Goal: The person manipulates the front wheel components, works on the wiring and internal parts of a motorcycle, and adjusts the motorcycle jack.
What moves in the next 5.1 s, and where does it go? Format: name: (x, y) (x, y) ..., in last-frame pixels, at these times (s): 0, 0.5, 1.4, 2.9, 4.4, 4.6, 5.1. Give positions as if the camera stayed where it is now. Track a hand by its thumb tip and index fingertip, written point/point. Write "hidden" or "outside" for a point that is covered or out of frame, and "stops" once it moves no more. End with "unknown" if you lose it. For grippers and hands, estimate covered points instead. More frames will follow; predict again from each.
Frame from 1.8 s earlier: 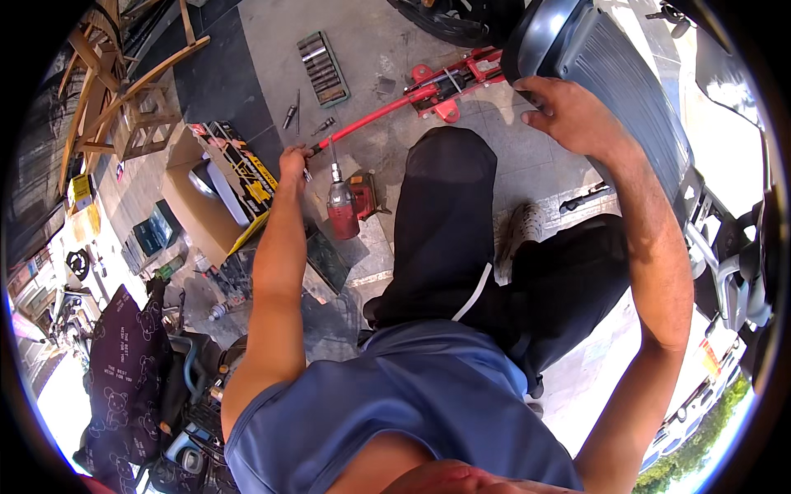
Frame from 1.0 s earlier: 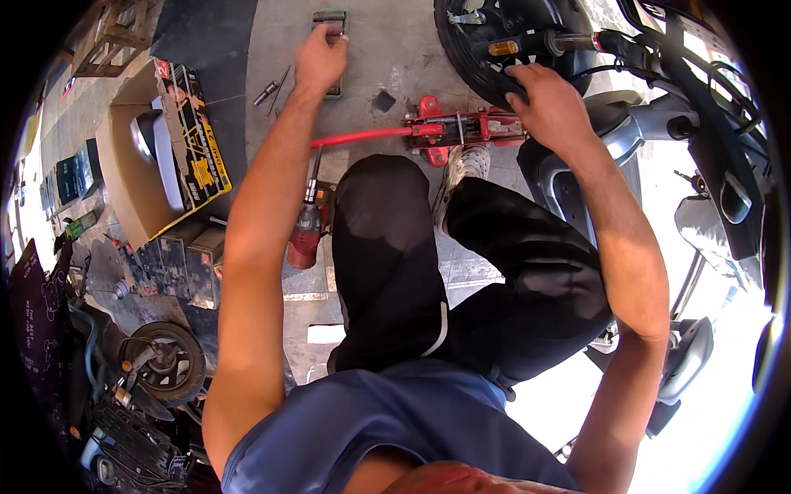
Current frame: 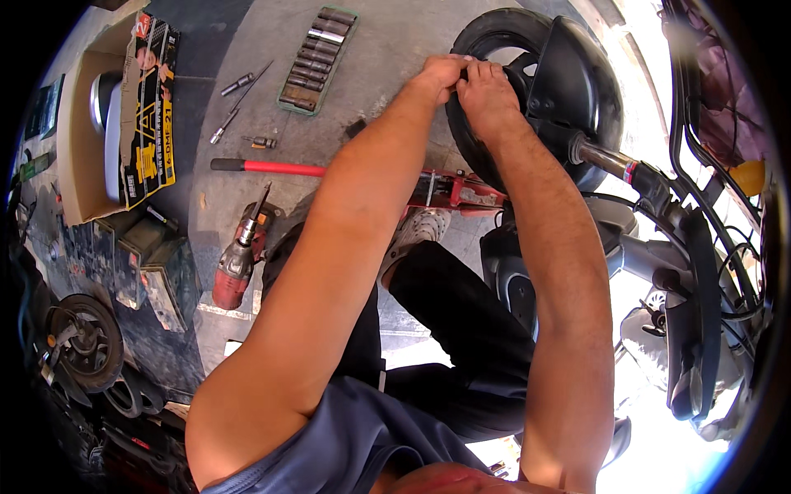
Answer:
left hand: (469, 58)/(474, 61) (471, 60)/(470, 64) (471, 52)/(473, 64) (472, 53)/(479, 62) (457, 46)/(471, 60) stops
right hand: (475, 107)/(465, 78) (484, 113)/(473, 89) (477, 105)/(469, 84) (487, 116)/(475, 88) (487, 118)/(476, 95) stops

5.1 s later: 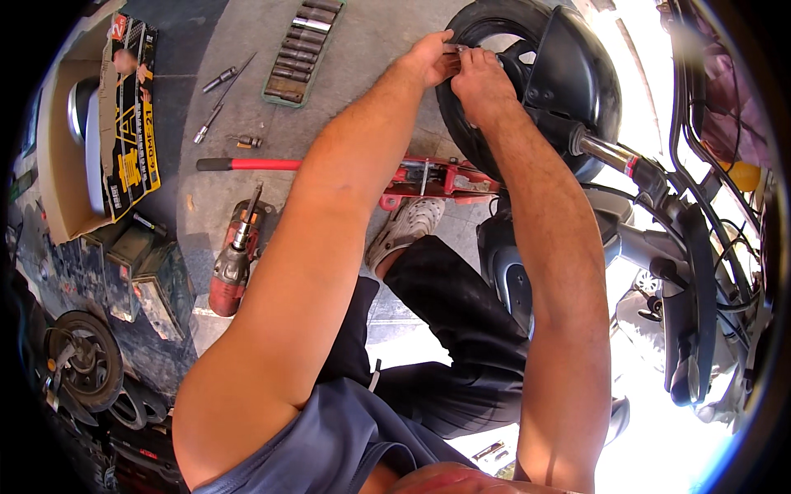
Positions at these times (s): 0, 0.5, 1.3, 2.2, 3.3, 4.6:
left hand: (450, 31)/(463, 48) (449, 35)/(461, 46) (448, 30)/(456, 43) (437, 24)/(445, 37) (441, 23)/(451, 35) (468, 41)/(461, 44)

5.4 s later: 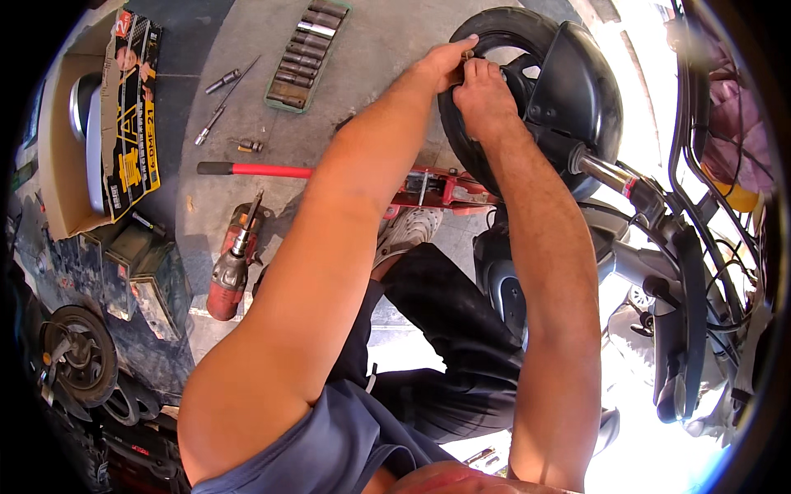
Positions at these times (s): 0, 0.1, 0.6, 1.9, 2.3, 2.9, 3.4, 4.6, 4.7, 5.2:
black brake cable with metal rod end: (591, 205) (590, 205) (587, 207) (578, 197) (572, 202) (578, 204) (540, 205) (491, 249) (487, 255) (480, 231)
left hand: (479, 44)/(475, 58) (476, 42)/(476, 57) (467, 44)/(471, 57) (460, 37)/(461, 50) (465, 41)/(458, 47) (461, 50)/(454, 51) (467, 51)/(464, 68) (478, 74)/(474, 76) (482, 81)/(478, 83) (443, 46)/(447, 58)
right hand: (481, 111)/(472, 94) (482, 111)/(472, 94) (479, 109)/(472, 92) (464, 102)/(463, 81) (464, 99)/(462, 79) (471, 105)/(466, 84) (411, 160)/(427, 137) (458, 222)/(458, 224) (451, 231)/(450, 232) (425, 221)/(430, 213)

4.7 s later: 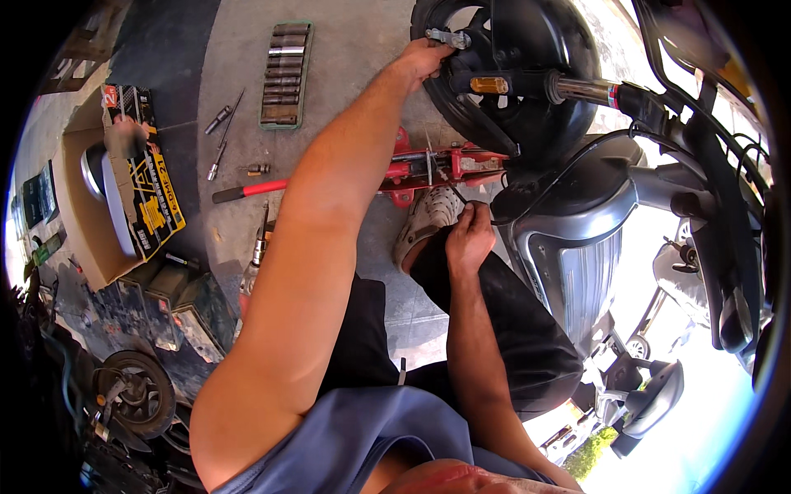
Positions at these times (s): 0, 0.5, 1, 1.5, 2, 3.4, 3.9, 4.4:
black brake cable with metal rod end: (509, 219) (495, 196) (489, 196) (480, 197) (469, 184) hidden hidden hidden
left hand: (454, 50)/(452, 53) (406, 30)/(414, 40) (430, 23)/(438, 31) (421, 24)/(429, 31) (351, 7)/(356, 19) (541, 109)/(538, 83) (576, 97)/(568, 77) unknown
right hand: (467, 203)/(467, 204) (437, 199)/(441, 190) (425, 202)/(433, 186) (420, 205)/(427, 188) (406, 198)/(413, 178) (613, 336)/(639, 301) (756, 337)/(761, 317) unknown

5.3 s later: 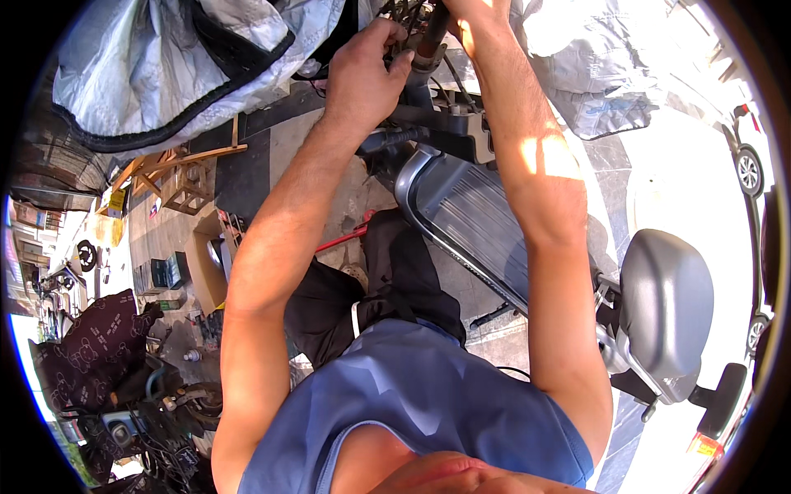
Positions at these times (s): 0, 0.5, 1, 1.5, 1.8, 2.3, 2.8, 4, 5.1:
handlebar assembly with rusty stem: (436, 25) (436, 20) (438, 21) (445, 15) (509, 35) (531, 54) (558, 112) (521, 175) (523, 111)
silver quilted scooter wind cover: (587, 62) (632, 83) (619, 55) (614, 43) (662, 64) (668, 107) (650, 115) (625, 184) (680, 145)
left hand: (408, 52)/(394, 35) (401, 54)/(385, 46) (417, 59)/(408, 41) (422, 49)/(422, 36) (406, 35)/(414, 33) (383, 34)/(384, 16) (425, 44)/(434, 10) outside outside
right hand: outside outside outside outside outside outside (585, 40)/(579, 48) (570, 126)/(558, 133) (542, 49)/(567, 68)

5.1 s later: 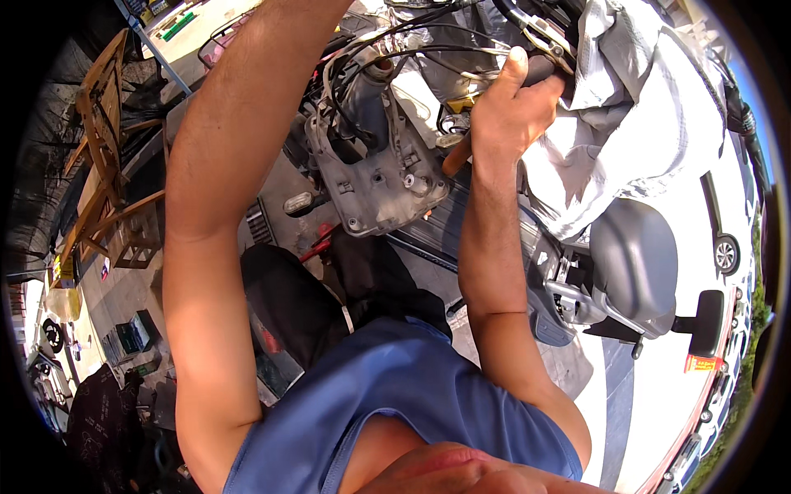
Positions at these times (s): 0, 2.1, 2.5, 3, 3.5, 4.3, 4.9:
handlebar assembly with rusty stem: (494, 114) (493, 135) (525, 136) (488, 169) (485, 166) (480, 158) (480, 159)
silver quilted scooter wind cover: (630, 117) (629, 246) (639, 256) (592, 274) (589, 265) (588, 257) (591, 253)
left hand: outside (452, 29)/outside (410, 226)/(442, 179) (395, 229)/(404, 202) (401, 235)/(408, 205) (368, 38)/(366, 41) (366, 62)/(354, 52)
right hand: (514, 53)/(534, 68) (535, 39)/(550, 27) (552, 57)/(566, 53) (502, 143)/(511, 143) (497, 157)/(510, 146) (491, 147)/(503, 136) (493, 147)/(504, 137)

